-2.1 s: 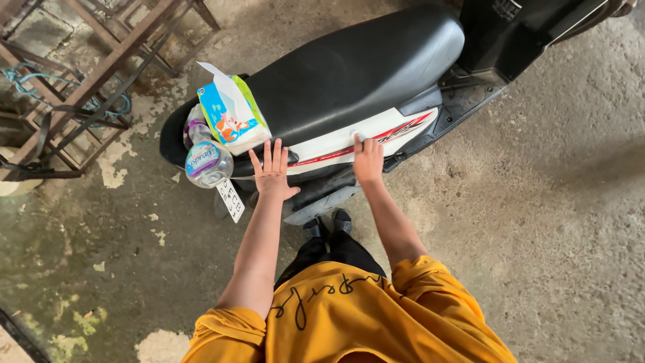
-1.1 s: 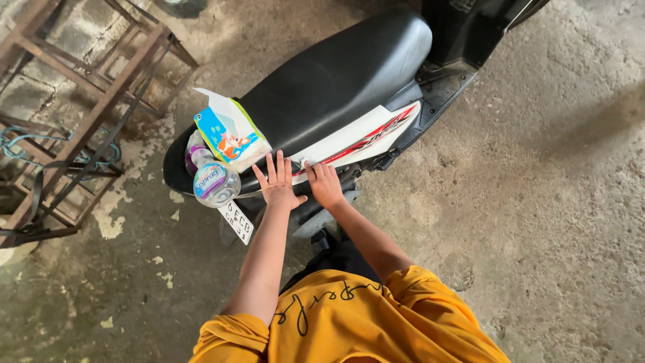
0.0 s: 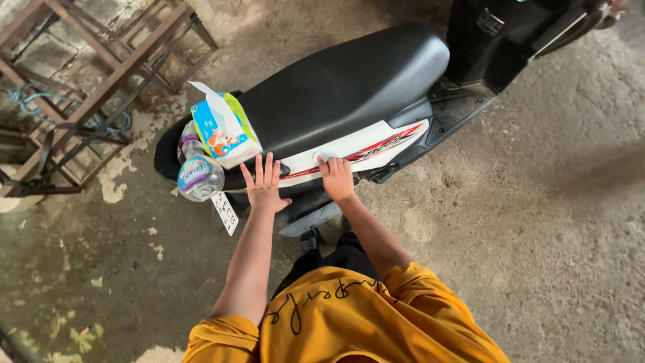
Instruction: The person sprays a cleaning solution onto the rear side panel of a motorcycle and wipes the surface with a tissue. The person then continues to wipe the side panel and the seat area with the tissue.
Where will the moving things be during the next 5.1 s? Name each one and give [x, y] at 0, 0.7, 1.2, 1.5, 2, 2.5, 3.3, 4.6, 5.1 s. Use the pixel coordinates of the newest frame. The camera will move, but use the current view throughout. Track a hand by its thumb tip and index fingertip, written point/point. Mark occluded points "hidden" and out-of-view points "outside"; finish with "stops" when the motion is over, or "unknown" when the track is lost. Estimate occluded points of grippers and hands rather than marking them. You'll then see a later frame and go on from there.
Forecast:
crumpled white tissue: [322, 157] [378, 140] [392, 140] [394, 137] [392, 126] [355, 137] [392, 121] [389, 124] [374, 127]
left hand: [290, 203]/[275, 161] [292, 200]/[279, 162] [330, 169]/[328, 137] [344, 157]/[336, 107] [343, 165]/[331, 115] stops
right hand: [326, 171]/[321, 157] [378, 149]/[376, 137] [397, 141]/[393, 136] [399, 139]/[395, 135] [392, 133]/[389, 124] [357, 147]/[353, 138] [386, 130]/[385, 124] [385, 134]/[383, 125] [371, 136]/[370, 132]

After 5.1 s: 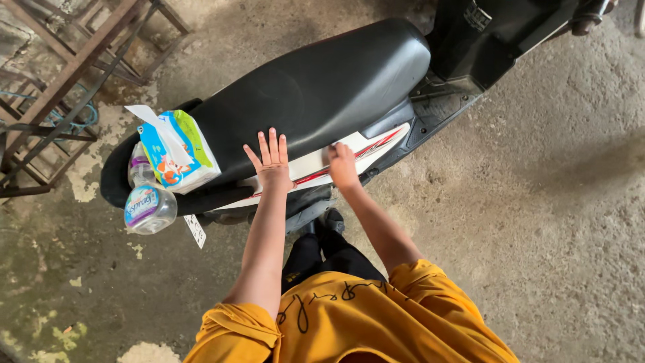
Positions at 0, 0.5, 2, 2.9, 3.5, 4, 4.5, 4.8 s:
crumpled white tissue: [334, 145] [304, 160] [347, 152] [311, 166] [349, 146] [352, 144] [332, 162] [356, 173]
right hand: [331, 155]/[330, 150] [305, 174]/[302, 158] [346, 164]/[345, 149] [311, 180]/[308, 163] [344, 152]/[348, 149] [350, 157]/[352, 142] [336, 169]/[335, 162] [359, 178]/[354, 173]

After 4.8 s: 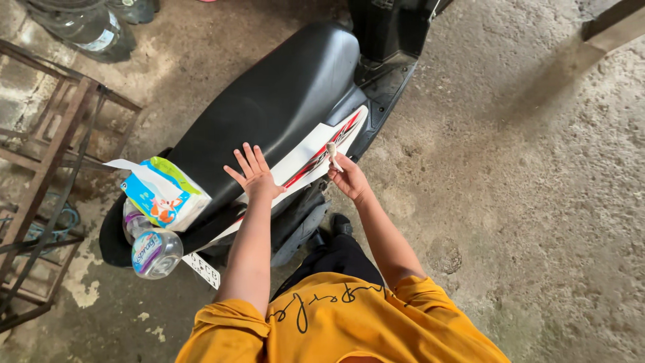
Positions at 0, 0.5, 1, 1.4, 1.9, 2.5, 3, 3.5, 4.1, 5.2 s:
crumpled white tissue: [333, 154] [347, 154] [356, 138] [351, 128] [333, 122] [342, 113] [327, 124] [340, 114] [327, 136] [357, 128]
left hand: [286, 191]/[251, 147] [286, 191]/[253, 146] [293, 172]/[255, 140] [315, 141]/[280, 111] [326, 150]/[293, 102] [329, 150]/[294, 103] [325, 148]/[292, 100] [325, 149]/[290, 100] [313, 155]/[292, 104] [310, 156]/[292, 109]
right hand: [338, 158]/[332, 155] [349, 159]/[346, 150] [358, 142]/[354, 136] [357, 130]/[352, 124] [336, 135]/[327, 123] [345, 123]/[338, 115] [328, 138]/[322, 129] [339, 122]/[334, 113] [330, 148]/[323, 134] [361, 129]/[358, 126]

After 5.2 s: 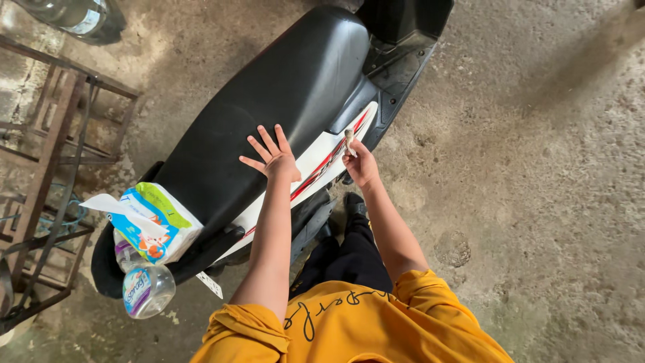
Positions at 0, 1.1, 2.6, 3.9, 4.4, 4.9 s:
crumpled white tissue: [349, 140] [360, 114] [344, 113] [339, 120] [353, 124] [353, 126]
left hand: [294, 179]/[273, 127] [317, 158]/[278, 117] [324, 157]/[295, 100] stops
right hand: [353, 142]/[350, 138] [364, 116]/[360, 115] [347, 126]/[340, 114] [345, 134]/[336, 121] [357, 137]/[350, 125] [356, 137]/[351, 125]

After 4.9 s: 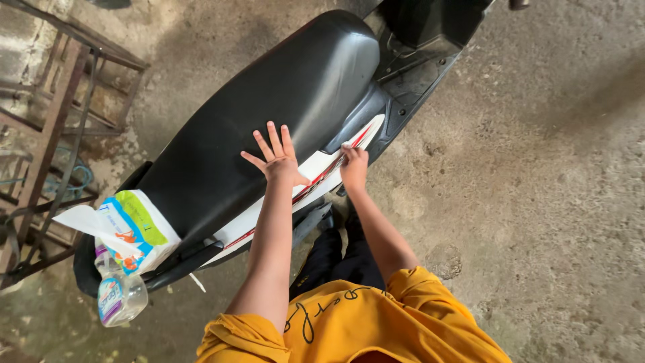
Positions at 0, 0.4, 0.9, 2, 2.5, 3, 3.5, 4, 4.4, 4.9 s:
crumpled white tissue: [346, 146] [332, 152] [348, 126] [342, 130] [342, 132] [326, 153] [347, 131] [347, 131] [346, 131] [332, 150]
right hand: [347, 158]/[343, 146] [334, 168]/[331, 153] [350, 139]/[347, 125] [342, 142]/[341, 131] [341, 148]/[337, 133] [328, 170]/[325, 154] [343, 141]/[341, 134] [347, 132]/[347, 129] [342, 133]/[340, 130] [342, 150]/[337, 147]

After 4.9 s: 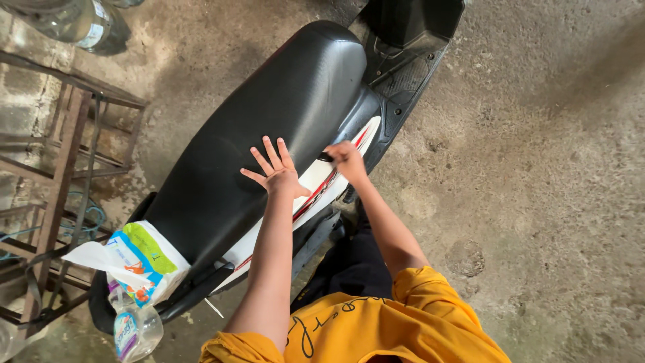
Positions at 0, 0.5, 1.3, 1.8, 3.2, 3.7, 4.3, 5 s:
crumpled white tissue: [328, 152] hidden hidden [335, 138] [338, 147] [344, 138] [347, 134] [328, 162]
right hand: [337, 151]/[332, 149] [342, 130]/[340, 125] [346, 139]/[341, 128] [339, 156]/[334, 140] [342, 159]/[335, 146] [344, 149]/[341, 138] [349, 149]/[345, 136] [335, 169]/[329, 162]

